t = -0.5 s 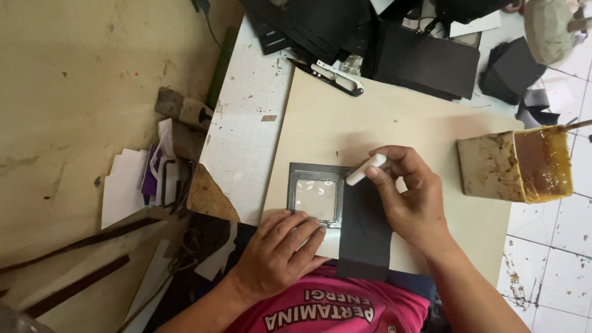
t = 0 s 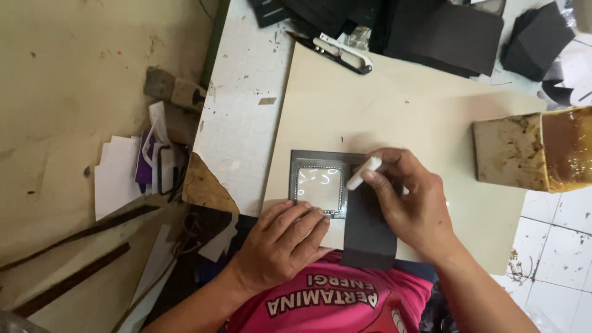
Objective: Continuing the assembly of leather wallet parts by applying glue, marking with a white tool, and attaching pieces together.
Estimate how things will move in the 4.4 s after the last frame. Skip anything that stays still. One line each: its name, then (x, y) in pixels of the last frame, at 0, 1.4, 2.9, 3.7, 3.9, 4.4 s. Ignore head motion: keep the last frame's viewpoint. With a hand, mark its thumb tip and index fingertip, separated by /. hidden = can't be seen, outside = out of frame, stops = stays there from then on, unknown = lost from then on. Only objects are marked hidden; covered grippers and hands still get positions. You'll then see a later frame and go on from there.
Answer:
white marking tool: (364, 173) (490, 191) stops
black rectangular wallet lining strip: (370, 222) (386, 205) (376, 189) stops
left hand: (337, 252)/(328, 227) (376, 225)/(365, 221) (360, 186)/(337, 202) (374, 215)/(359, 166) (370, 211)/(358, 167) (338, 167)/(363, 158)
right hand: (367, 177)/(372, 168) (441, 226)/(452, 181) (409, 169)/(464, 128) (407, 168)/(456, 124) (374, 159)/(429, 108) (365, 172)/(411, 115)

